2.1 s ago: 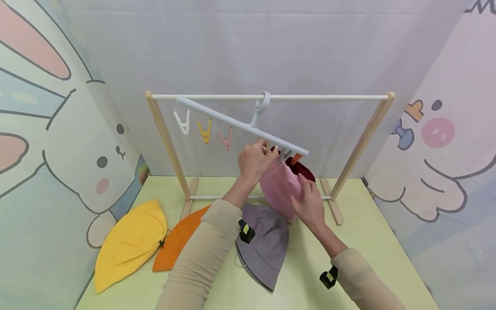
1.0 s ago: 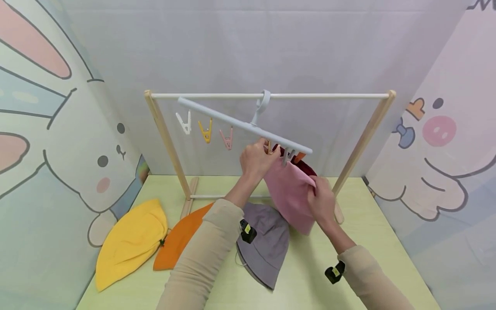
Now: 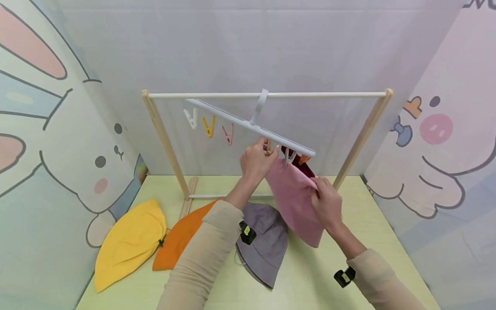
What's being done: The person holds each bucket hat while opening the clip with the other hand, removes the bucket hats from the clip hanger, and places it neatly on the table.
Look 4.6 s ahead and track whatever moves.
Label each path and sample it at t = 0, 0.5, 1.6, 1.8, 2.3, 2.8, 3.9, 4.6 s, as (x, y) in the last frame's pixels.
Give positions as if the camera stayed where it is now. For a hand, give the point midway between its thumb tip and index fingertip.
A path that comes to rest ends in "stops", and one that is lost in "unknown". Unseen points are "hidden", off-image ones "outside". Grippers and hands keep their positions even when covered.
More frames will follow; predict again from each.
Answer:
pink bucket hat: (297, 200) (295, 202) (291, 212) (291, 214) (289, 216) (288, 219) (289, 221) (294, 222)
left hand: (274, 148) (270, 148) (286, 159) (286, 160) (288, 160) (286, 160) (282, 160) (276, 159)
right hand: (315, 184) (313, 186) (305, 193) (303, 194) (299, 198) (296, 199) (299, 201) (306, 203)

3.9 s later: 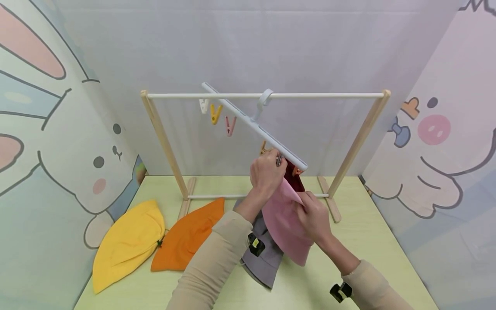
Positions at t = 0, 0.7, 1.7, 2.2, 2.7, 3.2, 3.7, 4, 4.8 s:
pink bucket hat: (288, 221) (293, 222) (303, 218) (304, 221) (308, 227) (311, 231) (313, 235) (315, 237) (317, 242)
light blue clip hanger: (253, 125) (244, 127) (237, 127) (236, 128) (233, 130) stops
left hand: (281, 160) (275, 159) (276, 157) (278, 155) (278, 151) stops
right hand: (297, 201) (305, 203) (324, 203) (327, 206) (330, 209) (332, 212) (336, 215) (337, 218) (339, 224)

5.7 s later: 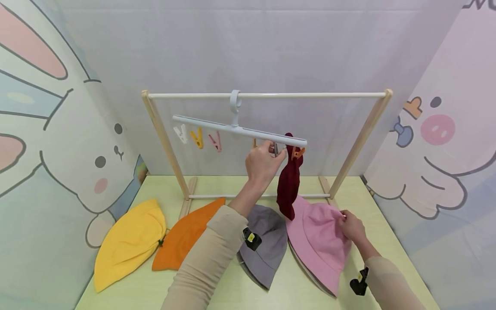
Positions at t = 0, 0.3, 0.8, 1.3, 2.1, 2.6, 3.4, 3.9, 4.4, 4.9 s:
right hand: (344, 219) (345, 219) (346, 219) (345, 216) (337, 205) (329, 204) (313, 197) (303, 195) (290, 197) (287, 193)

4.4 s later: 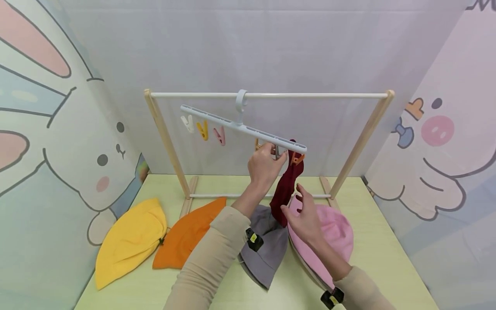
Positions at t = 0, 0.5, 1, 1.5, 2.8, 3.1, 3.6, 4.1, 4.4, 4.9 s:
burgundy bucket hat: (284, 189) (285, 189) (286, 190) (286, 195) (295, 202) (296, 203) (296, 204) (297, 210) (296, 214) (294, 219)
left hand: (282, 152) (283, 153) (283, 154) (283, 155) (284, 155) (282, 154) (283, 160) (295, 166) stops
right hand: (291, 197) (288, 192) (289, 194) (298, 197) (307, 199) (310, 199) (310, 201) (307, 203) (305, 205) (301, 208)

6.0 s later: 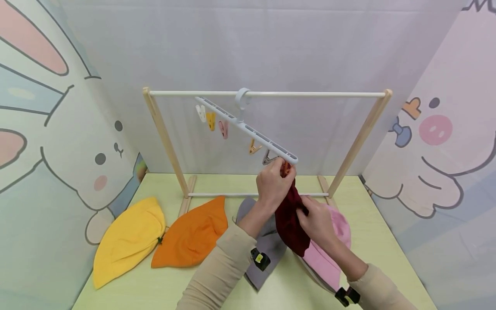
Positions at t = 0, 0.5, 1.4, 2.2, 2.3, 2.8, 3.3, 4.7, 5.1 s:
burgundy bucket hat: (291, 218) (293, 218) (303, 217) (323, 211) (326, 211) (342, 211) (361, 216) (378, 229) (375, 227)
left hand: (289, 169) (288, 167) (290, 166) (296, 168) (296, 168) (298, 167) stops
right hand: (300, 207) (302, 208) (316, 208) (337, 205) (339, 204) (356, 203) (376, 207) (389, 212) (386, 211)

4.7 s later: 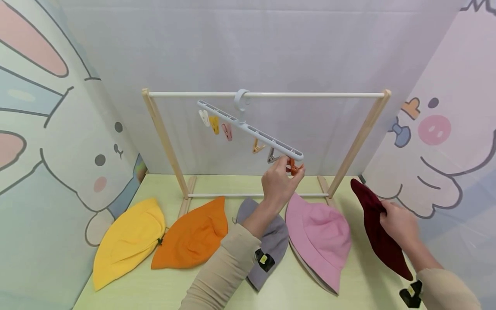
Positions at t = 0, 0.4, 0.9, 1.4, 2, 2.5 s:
burgundy bucket hat: (378, 229) (375, 227) (368, 207) (365, 208) (381, 228) (379, 229)
right hand: (389, 213) (386, 211) (379, 212) (377, 218) (367, 222) (358, 225)

